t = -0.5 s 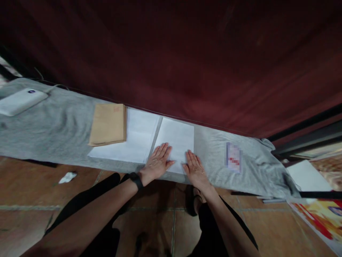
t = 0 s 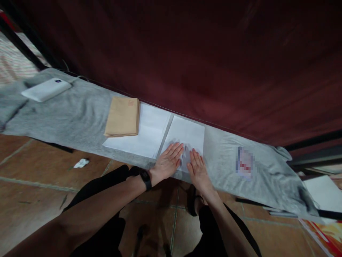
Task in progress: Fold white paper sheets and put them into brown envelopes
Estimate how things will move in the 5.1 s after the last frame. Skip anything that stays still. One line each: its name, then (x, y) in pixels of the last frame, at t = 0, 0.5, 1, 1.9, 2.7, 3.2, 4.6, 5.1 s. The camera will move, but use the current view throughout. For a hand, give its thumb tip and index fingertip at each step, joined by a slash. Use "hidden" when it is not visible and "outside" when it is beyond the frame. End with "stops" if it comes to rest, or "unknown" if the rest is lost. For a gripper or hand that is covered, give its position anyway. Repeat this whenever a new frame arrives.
white paper sheet: (183, 143) (184, 144) (183, 143) (183, 149) (182, 154) (180, 152) (184, 141) (185, 139)
left hand: (179, 160)/(184, 149) (181, 164)/(184, 152) (174, 169)/(183, 159) (187, 154)/(191, 147) (187, 146)/(189, 136) (194, 132)/(195, 126) (170, 139)/(166, 140) (170, 135)/(167, 135)
right hand: (189, 165)/(191, 152) (190, 164)/(192, 152) (198, 163)/(200, 151) (194, 173)/(188, 166) (195, 178)/(188, 171) (193, 175)/(187, 170) (202, 145)/(199, 149) (202, 141)/(200, 145)

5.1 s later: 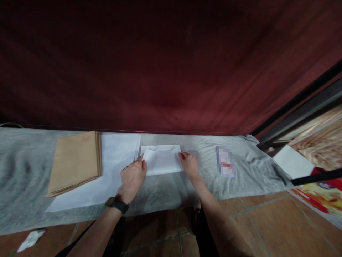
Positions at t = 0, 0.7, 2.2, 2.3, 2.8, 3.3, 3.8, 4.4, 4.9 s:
left hand: (143, 162)/(141, 162) (144, 157)/(141, 157) (145, 163)/(141, 161) (144, 163)/(140, 161) (169, 167)/(165, 156) (159, 165)/(153, 154) (157, 165)/(152, 154) (164, 166)/(164, 155) (161, 165)/(157, 154)
right hand: (180, 155)/(181, 159) (179, 152)/(183, 152) (158, 170)/(162, 159) (158, 170)/(163, 158) (162, 173)/(162, 159) (173, 165)/(176, 155) (168, 163)/(170, 153) (164, 167)/(163, 156) (169, 164)/(171, 154)

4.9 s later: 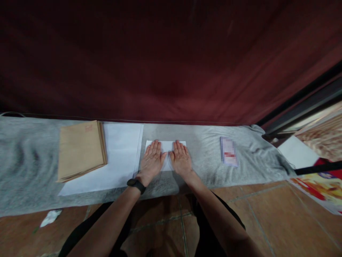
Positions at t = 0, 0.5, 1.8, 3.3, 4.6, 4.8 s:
white paper sheet: (166, 155) (168, 155) (167, 155) (165, 155) (179, 142) (176, 148)
left hand: (165, 154)/(160, 144) (161, 154)/(155, 143) (158, 156)/(154, 145) (160, 154)/(156, 143) (159, 147)/(162, 145) (161, 147)/(164, 147)
right hand: (172, 153)/(174, 143) (181, 153)/(186, 144) (176, 161)/(179, 150) (177, 153)/(181, 143) (187, 147)/(178, 141) (185, 150)/(178, 148)

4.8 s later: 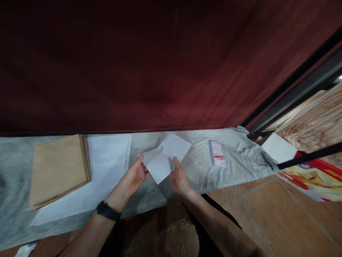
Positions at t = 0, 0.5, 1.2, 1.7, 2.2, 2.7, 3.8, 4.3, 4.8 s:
white paper sheet: (166, 156) (157, 171) stops
left hand: (150, 157)/(153, 156) (144, 171)/(144, 159) (150, 169)/(146, 154) (165, 179)/(159, 162) (157, 185)/(160, 171) (154, 181)/(159, 170) (151, 167)/(147, 156) (149, 169)/(144, 157) (155, 172)/(154, 160)
right hand: (174, 158)/(168, 156) (187, 155)/(187, 151) (156, 180)/(155, 166) (165, 170)/(164, 159) (178, 164)/(177, 158) (181, 169)/(178, 161) (162, 165)/(165, 153) (173, 164)/(177, 154) (160, 172)/(160, 160)

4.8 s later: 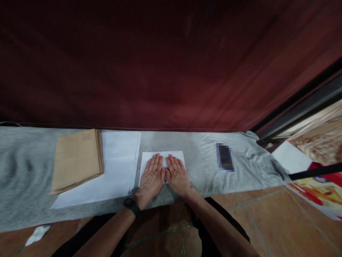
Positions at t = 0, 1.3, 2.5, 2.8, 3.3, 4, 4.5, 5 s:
left hand: (161, 170)/(161, 158) (160, 165)/(162, 154) (151, 175)/(149, 161) (162, 185)/(165, 169) (161, 182)/(154, 168) (160, 168)/(159, 157) stops
right hand: (167, 171)/(167, 159) (166, 163)/(166, 153) (186, 164)/(189, 154) (168, 178)/(168, 165) (177, 173)/(178, 162) (166, 162)/(167, 153) (173, 157)/(172, 150) (174, 159)/(175, 156)

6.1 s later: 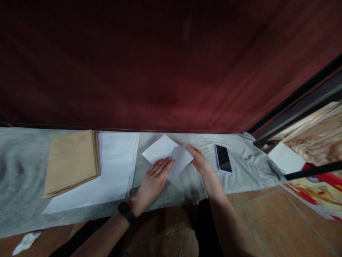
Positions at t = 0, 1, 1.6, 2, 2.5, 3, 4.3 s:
white paper sheet: (168, 156) (165, 165) stops
left hand: (165, 174)/(173, 163) (146, 169)/(145, 157) (158, 169)/(159, 157) (168, 167)/(163, 155) (158, 165)/(149, 153) (164, 167)/(166, 155) (155, 166)/(152, 154)
right hand: (188, 146)/(185, 151) (182, 159)/(180, 156) (163, 174)/(164, 162) (170, 169)/(169, 158) (178, 165)/(181, 155) (164, 164)/(164, 154) (178, 163)/(181, 153)

